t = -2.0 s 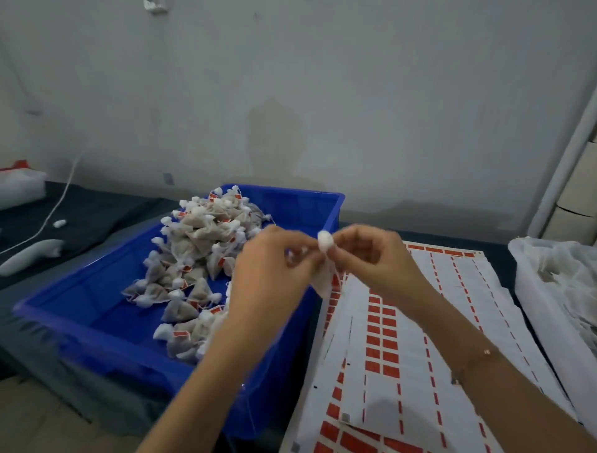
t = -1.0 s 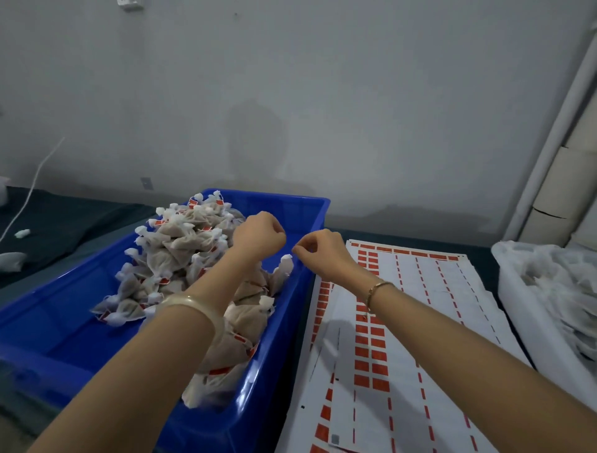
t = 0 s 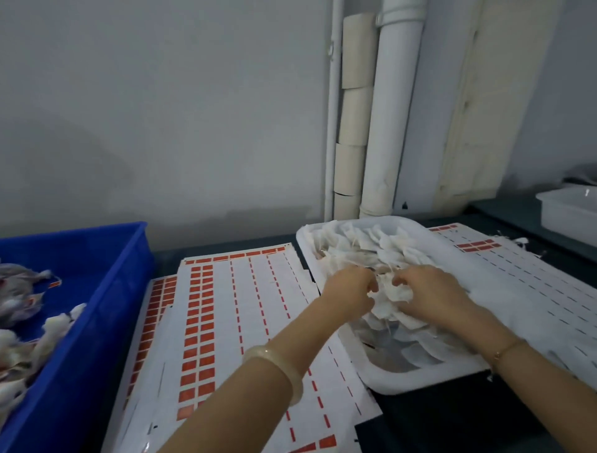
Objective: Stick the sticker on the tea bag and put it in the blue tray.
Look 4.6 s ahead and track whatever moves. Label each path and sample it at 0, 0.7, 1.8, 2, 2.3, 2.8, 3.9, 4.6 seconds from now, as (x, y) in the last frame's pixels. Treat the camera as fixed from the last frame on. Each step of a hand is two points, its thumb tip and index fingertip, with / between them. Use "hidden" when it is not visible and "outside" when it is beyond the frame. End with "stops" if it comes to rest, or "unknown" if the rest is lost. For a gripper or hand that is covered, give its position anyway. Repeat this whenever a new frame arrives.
white drawstring tea bag: hidden (397, 289) (225, 378) (226, 379) (229, 384) stops
left hand: (367, 295)/(374, 287) (390, 257)/(386, 257) (202, 329)/(210, 327) (203, 337)/(207, 331) (228, 344)/(226, 339) (230, 343)/(228, 338) (230, 346)/(230, 347) (233, 347)/(234, 349)
right hand: (394, 298)/(388, 278) (402, 263)/(402, 261) (234, 346)/(237, 330) (233, 354)/(236, 333) (237, 347)/(236, 337) (241, 343)/(238, 339) (255, 328)/(254, 327) (266, 320)/(266, 319)

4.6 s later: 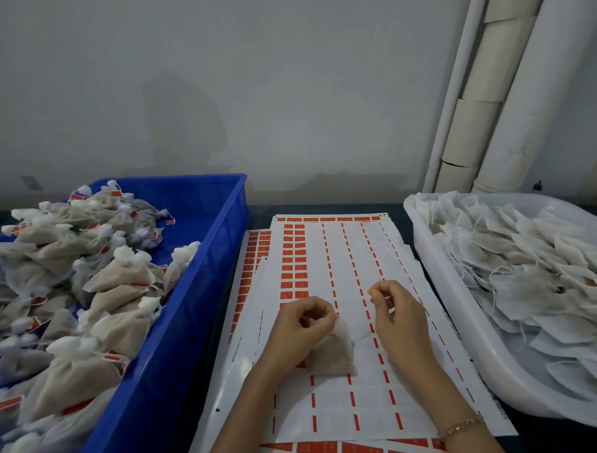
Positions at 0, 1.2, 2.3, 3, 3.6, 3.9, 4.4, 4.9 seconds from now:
white drawstring tea bag: (330, 348) (334, 321) (326, 307) (328, 317) (324, 322) (335, 324) (329, 326) (320, 331)
left hand: (334, 311)/(336, 314) (340, 306)/(354, 313) (335, 307)/(335, 288) (327, 300)/(331, 296) (324, 297)/(331, 304) (326, 299)/(338, 302) (328, 302)/(335, 300) (320, 294)/(332, 300)
right hand: (370, 291)/(369, 290) (393, 278)/(379, 277) (327, 314)/(324, 309) (336, 303)/(339, 292) (341, 311)/(339, 303) (343, 316)/(342, 300) (334, 319)/(336, 302) (326, 322)/(329, 312)

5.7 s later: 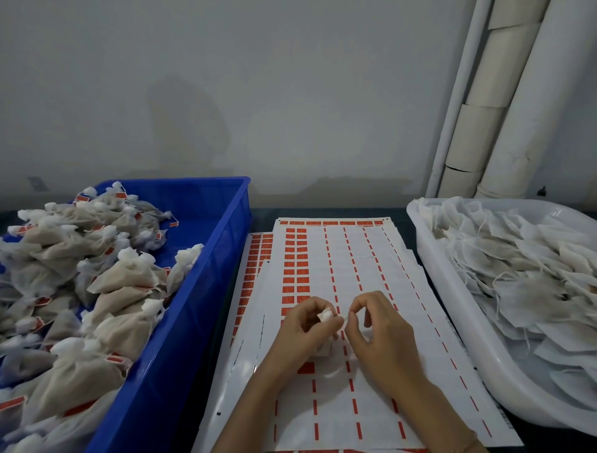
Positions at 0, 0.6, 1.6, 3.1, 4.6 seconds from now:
white drawstring tea bag: (325, 334) (316, 322) (263, 335) (274, 333) (256, 313)
small red sticker: (306, 368) (306, 368) (306, 368) (313, 357) (303, 316)
left hand: (340, 316)/(339, 312) (318, 293)/(329, 303) (308, 368)/(306, 342) (317, 349)/(311, 342) (303, 308)/(294, 306)
right hand: (343, 316)/(349, 313) (360, 307)/(363, 306) (306, 389)/(303, 328) (315, 378)/(312, 329) (313, 385)/(311, 328)

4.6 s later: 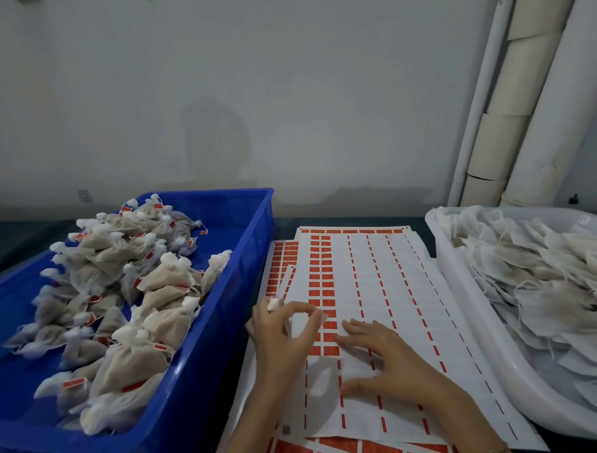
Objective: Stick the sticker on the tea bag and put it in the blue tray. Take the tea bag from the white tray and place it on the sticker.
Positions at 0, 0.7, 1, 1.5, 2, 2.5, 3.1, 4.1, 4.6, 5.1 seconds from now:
white drawstring tea bag: (279, 313) (320, 344) (324, 338) (332, 357) (325, 353) (319, 348) (308, 344) (331, 354) (217, 229) hidden
small red sticker: (323, 318) (316, 302) (344, 340) (361, 329) (359, 343) (355, 337) (345, 340) (355, 323) (231, 198) hidden
left hand: (322, 310)/(314, 308) (328, 312)/(326, 295) (338, 328)/(338, 310) (361, 351)/(360, 352) (356, 345)/(355, 343) (344, 337)/(345, 339) (334, 326)/(341, 339) (336, 342)/(334, 314) (213, 222)/(207, 196) (240, 231)/(249, 213)
right hand: (332, 382)/(331, 330) (363, 318)/(363, 303) (344, 330)/(335, 338) (362, 321)/(362, 325) (352, 341)/(353, 341) (348, 347)/(349, 329) (349, 343)/(340, 330) (357, 321)/(357, 320) (240, 190)/(234, 191) (259, 250)/(253, 246)

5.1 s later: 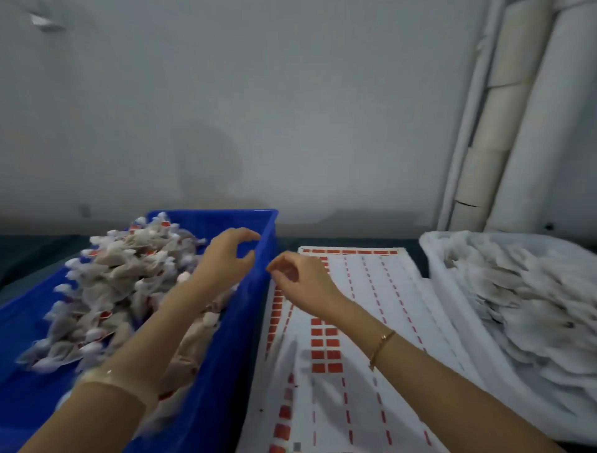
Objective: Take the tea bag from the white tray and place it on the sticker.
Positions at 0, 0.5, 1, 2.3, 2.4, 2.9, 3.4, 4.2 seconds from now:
white drawstring tea bag: hidden hidden hidden (342, 360) (343, 358) (338, 361) (349, 357) (343, 344)
left hand: (252, 252)/(259, 235) (488, 295)/(501, 293) (503, 325)/(504, 317) (345, 324)/(337, 318) (352, 340)/(349, 336) unknown
right hand: (271, 270)/(265, 266) (521, 302)/(513, 297) (517, 332)/(521, 330) (346, 332)/(345, 327) (350, 332)/(352, 325) (360, 328)/(362, 325) (404, 312)/(401, 314) (350, 335)/(347, 321)

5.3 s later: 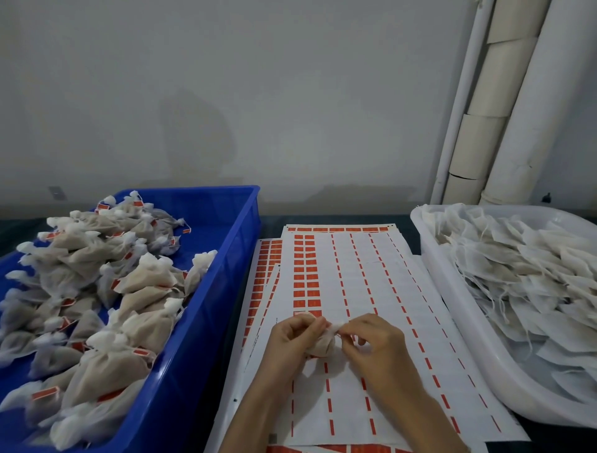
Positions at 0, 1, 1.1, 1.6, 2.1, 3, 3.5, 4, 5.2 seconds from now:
white drawstring tea bag: (323, 341) (326, 338) (321, 334) (287, 338) (284, 331) (290, 331) (271, 323) (308, 340) (318, 357)
small red sticker: (318, 353) (318, 353) (318, 353) (318, 353) (318, 353) (319, 348) (302, 327) (341, 340) (363, 328)
left hand: (327, 321)/(331, 325) (341, 325)/(340, 311) (330, 319)/(333, 313) (303, 327)/(301, 328) (314, 347)/(315, 331) (325, 346)/(324, 341) (301, 320)/(301, 321) (343, 336)/(346, 337) (347, 350)/(346, 346)
right hand: (337, 338)/(334, 323) (325, 334)/(323, 328) (331, 329)/(331, 328) (329, 333)/(332, 331) (329, 364)/(329, 321) (332, 364)/(329, 328) (332, 364)/(330, 327) (334, 351)/(333, 323) (366, 315)/(363, 319)

